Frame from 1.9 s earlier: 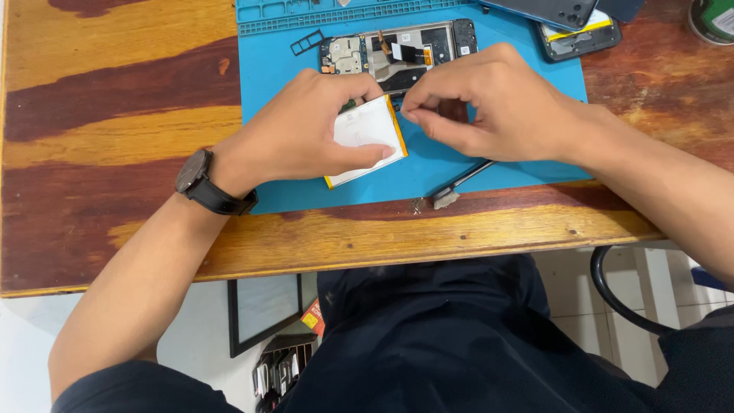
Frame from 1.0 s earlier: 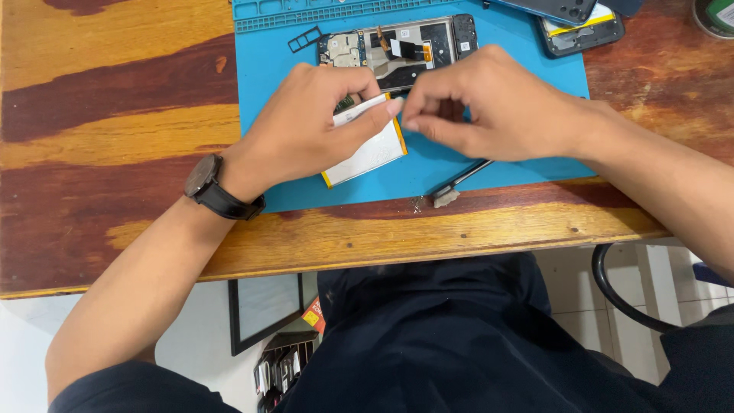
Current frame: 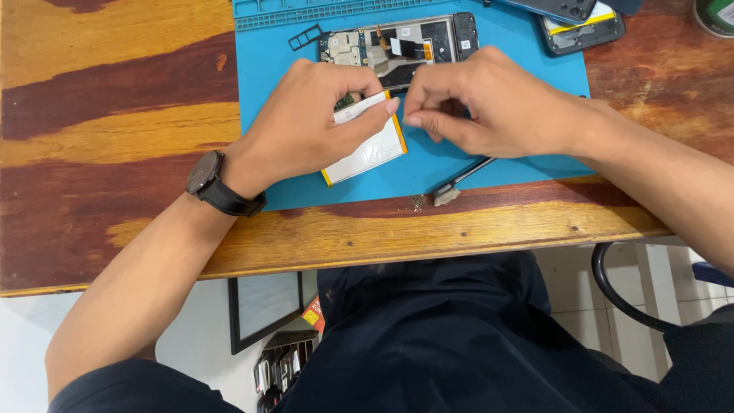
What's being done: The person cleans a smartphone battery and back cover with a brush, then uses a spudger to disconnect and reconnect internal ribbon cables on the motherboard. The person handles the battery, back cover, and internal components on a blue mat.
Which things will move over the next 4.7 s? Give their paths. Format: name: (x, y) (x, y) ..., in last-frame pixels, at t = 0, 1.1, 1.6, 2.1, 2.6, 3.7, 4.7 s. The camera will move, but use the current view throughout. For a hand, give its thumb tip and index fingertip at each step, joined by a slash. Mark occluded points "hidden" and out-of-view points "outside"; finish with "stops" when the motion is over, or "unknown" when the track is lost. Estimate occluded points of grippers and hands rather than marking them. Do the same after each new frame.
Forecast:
left hand: (392, 110)/(376, 115) (379, 78)/(345, 118) (378, 75)/(345, 119) (377, 76)/(343, 119) (375, 75)/(345, 120) (378, 139)/(379, 102) (385, 157)/(388, 110)

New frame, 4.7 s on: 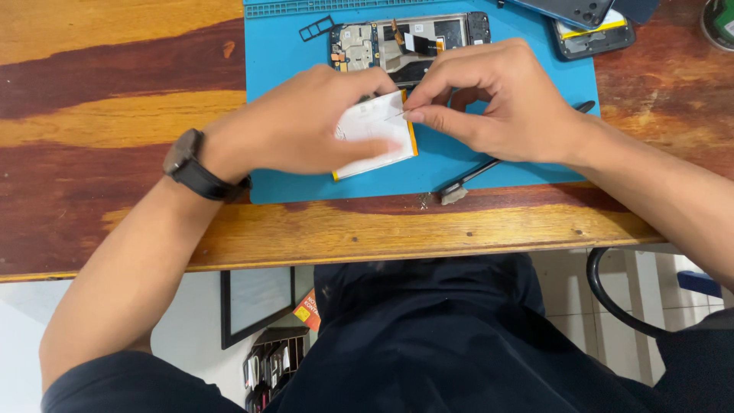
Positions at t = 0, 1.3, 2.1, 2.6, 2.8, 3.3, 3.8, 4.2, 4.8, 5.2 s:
white phone battery with yellow edges: (372, 135) (377, 120) (379, 116) (353, 74) (302, 51) (268, 48) (282, 45) (288, 44) stops
black cleaning brush: (491, 164) (491, 164) (491, 164) (504, 158) (486, 150) (453, 98) (448, 110) (489, 94) (486, 112) (476, 131)
left hand: (392, 152)/(398, 104) (384, 72)/(383, 83) (377, 57)/(391, 77) (355, 35)/(357, 29) outside/(290, 5) outside/(271, 1) outside/(284, 6) outside/(292, 1) outside/(294, 5) outside/(295, 5)
right hand: (419, 115)/(413, 107) (400, 153)/(394, 142) (461, 112)/(457, 94) (514, 178)/(510, 143) (504, 159)/(501, 140) (489, 114)/(438, 94) (471, 127)/(424, 112) (490, 102)/(472, 89) (478, 121)/(498, 109) (465, 136)/(505, 122)

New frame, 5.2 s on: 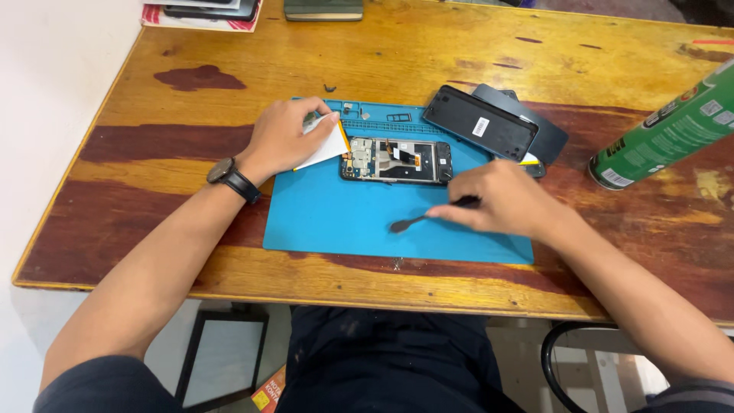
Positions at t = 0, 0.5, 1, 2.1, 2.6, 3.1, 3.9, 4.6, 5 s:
white phone battery with yellow edges: (321, 142) (320, 144) (323, 142) (336, 132) (335, 132) (348, 132) (355, 134) (379, 114) (379, 114)
black cleaning brush: (443, 211) (466, 193) (482, 177) (432, 202) (435, 206) (435, 218) (528, 104) (453, 99) (480, 129)
blue phone back cover with black inside: (481, 124) (481, 124) (481, 124) (481, 124) (481, 124) (481, 124) (469, 104) (437, 138) (413, 154)
left hand: (335, 116)/(328, 120) (335, 119)/(327, 121) (339, 119)/(329, 119) (349, 133)/(337, 114) (352, 141)/(341, 118) (355, 144)/(350, 117) (366, 156)/(356, 111) (388, 160)/(388, 109) (389, 160)/(386, 143)
right hand: (435, 214)/(464, 211) (457, 191)/(492, 189) (480, 163)/(498, 166) (427, 200)/(454, 203) (437, 200)/(450, 199) (432, 205)/(454, 202) (507, 131)/(520, 101) (516, 101)/(461, 144) (467, 165)/(458, 152)

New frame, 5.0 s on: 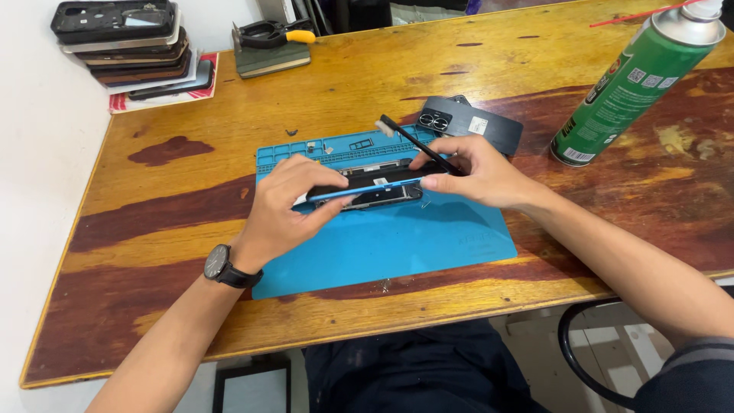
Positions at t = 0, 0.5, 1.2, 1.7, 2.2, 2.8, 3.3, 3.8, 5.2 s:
black cleaning brush: (425, 149) (432, 140) (417, 173) (419, 173) (419, 192) (422, 191) (413, 195) (398, 192) (433, 155)
blue phone back cover with black inside: (374, 184) (354, 176) (357, 183) (355, 186) (361, 187) (363, 186) (367, 192) (370, 156) (307, 177)
left hand: (347, 198)/(340, 184) (329, 198)/(343, 180) (342, 199)/(350, 184) (343, 201)/(349, 186) (340, 214)/(359, 203) (320, 210)/(319, 159) (347, 197)/(348, 194) (337, 183)/(346, 174) (342, 187)/(355, 175)
right hand: (426, 183)/(417, 171) (434, 143)/(437, 146) (415, 177)/(430, 177) (418, 182)/(431, 183) (414, 199)/(429, 200) (420, 200)/(440, 195) (410, 207)/(429, 190) (399, 198)/(428, 182) (418, 202)/(434, 187)

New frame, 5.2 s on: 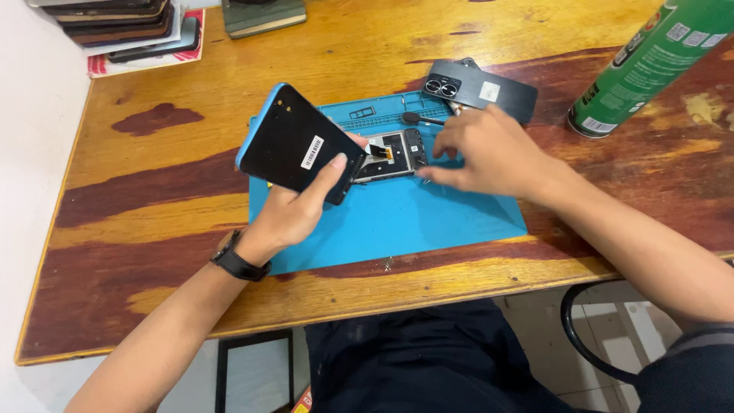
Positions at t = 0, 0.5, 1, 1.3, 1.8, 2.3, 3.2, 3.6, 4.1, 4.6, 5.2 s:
blue phone back cover with black inside: (304, 147) (334, 178) (344, 173) (343, 174) (340, 173) (340, 174) (341, 174) (306, 195) (305, 197) (312, 195) (317, 196)
left hand: (343, 159)/(358, 146) (326, 243)/(375, 177) (371, 247)/(374, 174) (369, 250)/(374, 175) (368, 251)/(373, 172) (367, 252)/(373, 171) (365, 253)/(373, 171) (359, 262)/(351, 159) (371, 250)/(351, 149) (369, 248)/(358, 150) (363, 255)/(361, 153)
right hand: (426, 174)/(443, 157) (413, 193)/(401, 184) (392, 196)/(385, 185) (394, 194)/(383, 185) (392, 199)/(376, 191) (393, 198)/(379, 187) (390, 210)/(386, 199) (400, 190)/(398, 182) (396, 198)/(394, 186) (395, 193)/(390, 183) (395, 191)/(391, 181)

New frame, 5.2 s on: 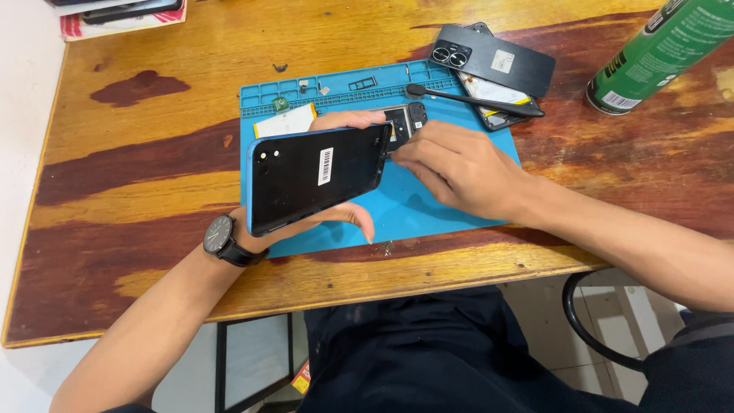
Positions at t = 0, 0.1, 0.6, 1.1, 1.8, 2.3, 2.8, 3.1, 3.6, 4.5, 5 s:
black cleaning brush: (475, 101) (475, 101) (475, 101) (475, 101) (475, 101) (475, 101) (475, 101) (475, 101) (475, 101) (405, 203) (424, 207)
blue phone back cover with black inside: (319, 174) (318, 175) (319, 174) (325, 156) (348, 200) (348, 200) (347, 199) (345, 197) (300, 102) (234, 67) (243, 66)
left hand: (368, 239)/(369, 128) (370, 239)/(368, 128) (371, 238)/(369, 125) (360, 251)/(369, 156) (343, 153)/(354, 232) (350, 150)/(353, 231) (344, 152)/(351, 223) (340, 149)/(349, 228) (250, 78)/(336, 91) (183, 57)/(267, 65) (194, 56)/(274, 69)
right hand: (404, 169)/(401, 158) (404, 169)/(401, 158) (404, 170)/(399, 157) (406, 175)/(398, 163) (422, 132)/(420, 120) (415, 146)/(411, 135) (416, 149)/(409, 137) (411, 151)/(406, 140) (478, 83)/(474, 66) (429, 201)/(402, 189) (447, 204)/(425, 197)

